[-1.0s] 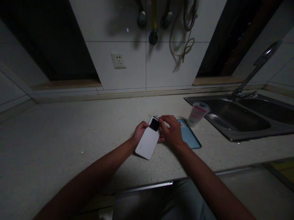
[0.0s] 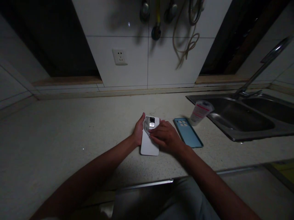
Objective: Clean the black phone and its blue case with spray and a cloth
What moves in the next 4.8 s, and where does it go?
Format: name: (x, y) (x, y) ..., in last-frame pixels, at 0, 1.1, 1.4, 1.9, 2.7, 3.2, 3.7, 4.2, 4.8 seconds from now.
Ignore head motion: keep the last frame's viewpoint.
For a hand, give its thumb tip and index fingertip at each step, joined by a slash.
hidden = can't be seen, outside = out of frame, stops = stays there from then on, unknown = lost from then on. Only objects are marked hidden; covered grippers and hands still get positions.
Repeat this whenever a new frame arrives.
white-backed smartphone with black screen: (150, 138) (151, 139) (151, 142) (151, 138) (150, 132) (151, 137) (151, 135) (150, 134) (147, 130)
small grey cleaning cloth: (147, 126) (149, 130) (149, 136) (155, 118) (145, 134) (154, 132) (151, 157) (161, 131) (157, 134)
left hand: (147, 114)/(161, 119) (148, 115)/(162, 121) (149, 115)/(162, 120) (149, 115)/(162, 120) (145, 114)/(159, 117) (146, 114)/(159, 117) (146, 114)/(160, 117) (145, 113)/(158, 116) (141, 111)/(150, 115)
right hand: (151, 136)/(149, 137) (156, 135)/(153, 134) (158, 136)/(153, 137) (162, 127)/(156, 121) (151, 140)/(147, 136) (161, 137)/(156, 133) (159, 153)/(152, 154) (168, 135)/(164, 129) (160, 141)/(156, 138)

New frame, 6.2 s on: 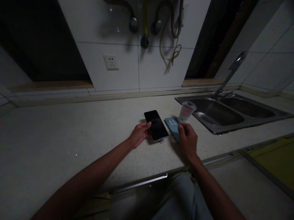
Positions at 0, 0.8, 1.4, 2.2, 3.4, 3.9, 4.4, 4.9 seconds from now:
white-backed smartphone with black screen: (156, 125) (158, 128) (159, 129) (162, 127) (163, 129) (162, 130) (159, 135) (172, 126)
blue phone case: (174, 129) (169, 132) (169, 132) (170, 128) (163, 131) (162, 131) (159, 136) (173, 127)
left hand: (153, 123)/(154, 126) (155, 124)/(155, 129) (156, 125)/(155, 130) (158, 127)/(154, 125) (159, 131)/(154, 133) (159, 129)/(155, 133) (150, 121)/(148, 125) (153, 128)/(152, 125)
right hand: (180, 126)/(177, 124) (171, 130)/(172, 125) (172, 135)/(169, 127) (173, 137)/(169, 126) (161, 142)/(161, 129) (160, 140)/(161, 130) (159, 147)/(158, 134) (167, 132)/(172, 124)

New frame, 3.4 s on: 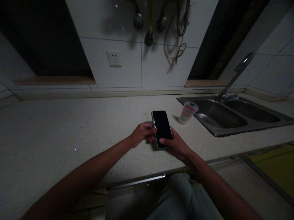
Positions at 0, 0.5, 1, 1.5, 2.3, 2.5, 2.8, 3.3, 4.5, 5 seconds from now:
white-backed smartphone with black screen: (162, 129) (162, 130) (158, 134) (173, 126) (173, 126) (173, 126) stops
blue phone case: (162, 130) (162, 131) (158, 136) (173, 127) (173, 127) (173, 127) (173, 128) stops
small grey cleaning cloth: (157, 138) (157, 138) (157, 138) (157, 138) (151, 126) (148, 125) (151, 127) (153, 130) stops
left hand: (159, 130)/(154, 133) (159, 128)/(154, 132) (150, 119)/(147, 124) (152, 127)/(152, 124) (148, 122)/(147, 126) (147, 121)/(146, 124) (150, 129)/(150, 124) (150, 126)/(151, 123) (156, 139)/(149, 144) (155, 133)/(149, 139)
right hand: (160, 141)/(160, 128) (159, 140)/(160, 130) (158, 146)/(157, 133) (167, 132)/(172, 125) (171, 130)/(175, 123) (172, 130)/(177, 124) (172, 131)/(177, 126) (181, 128)/(181, 125) (169, 131)/(178, 123) (169, 133)/(178, 124)

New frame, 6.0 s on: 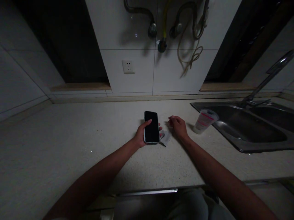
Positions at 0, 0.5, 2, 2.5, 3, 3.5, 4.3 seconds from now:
blue phone case: (152, 128) (151, 128) (151, 127) (155, 125) (153, 128) (153, 127) (154, 122)
left hand: (151, 121)/(157, 122) (145, 116)/(157, 122) (140, 116)/(155, 119) (151, 120)/(151, 123) (146, 119)/(150, 123) (145, 120)/(150, 123) unknown
right hand: (171, 116)/(168, 119) (165, 123)/(164, 127) (158, 130)/(160, 136) (164, 122)/(164, 132) (161, 128)/(162, 136) (159, 130)/(159, 135) (160, 132)/(157, 134)

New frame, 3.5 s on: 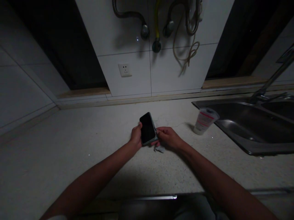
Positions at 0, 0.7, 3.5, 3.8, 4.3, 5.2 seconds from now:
white-backed smartphone with black screen: (148, 129) (147, 124) (139, 136) (141, 136) (141, 129) (140, 136)
blue phone case: (149, 130) (150, 124) (139, 133) (142, 135) (142, 128) (142, 128)
right hand: (153, 132)/(155, 137) (155, 134)/(154, 136) (150, 144)/(151, 138) (151, 146)/(147, 139) (150, 144)/(146, 135) (150, 143)/(147, 138)

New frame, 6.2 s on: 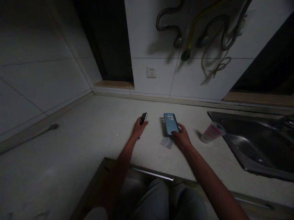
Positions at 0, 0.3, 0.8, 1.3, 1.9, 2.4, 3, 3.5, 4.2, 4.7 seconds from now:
white-backed smartphone with black screen: (143, 120) (147, 124) (145, 126) (144, 127) (141, 130) stops
blue phone case: (171, 124) (172, 126) (170, 126) (169, 129) (165, 130) (162, 138) (160, 135) stops
small grey cleaning cloth: (167, 142) (167, 142) (167, 142) (167, 142) (167, 142) (167, 142) (177, 140) (176, 137) stops
plastic cup with pink label: (212, 133) (212, 133) (212, 133) (212, 133) (212, 133) (212, 133) (212, 133) (213, 132) (193, 129) (195, 132)
left hand: (147, 121)/(144, 117) (151, 127)/(144, 118) (151, 127)/(142, 120) (150, 128)/(143, 122) (157, 131)/(155, 121) (155, 134)/(158, 128) (155, 135)/(157, 132) (168, 136)/(171, 135) (194, 134)/(187, 130) (196, 140)/(189, 132)
right hand: (172, 132)/(177, 124) (172, 130)/(176, 124) (172, 131)/(174, 124) (170, 134)/(172, 124) (168, 131)/(166, 126) (171, 138)/(169, 135) (186, 143)/(180, 138) (211, 135)/(220, 130) (198, 126)/(196, 127) (200, 126)/(195, 127)

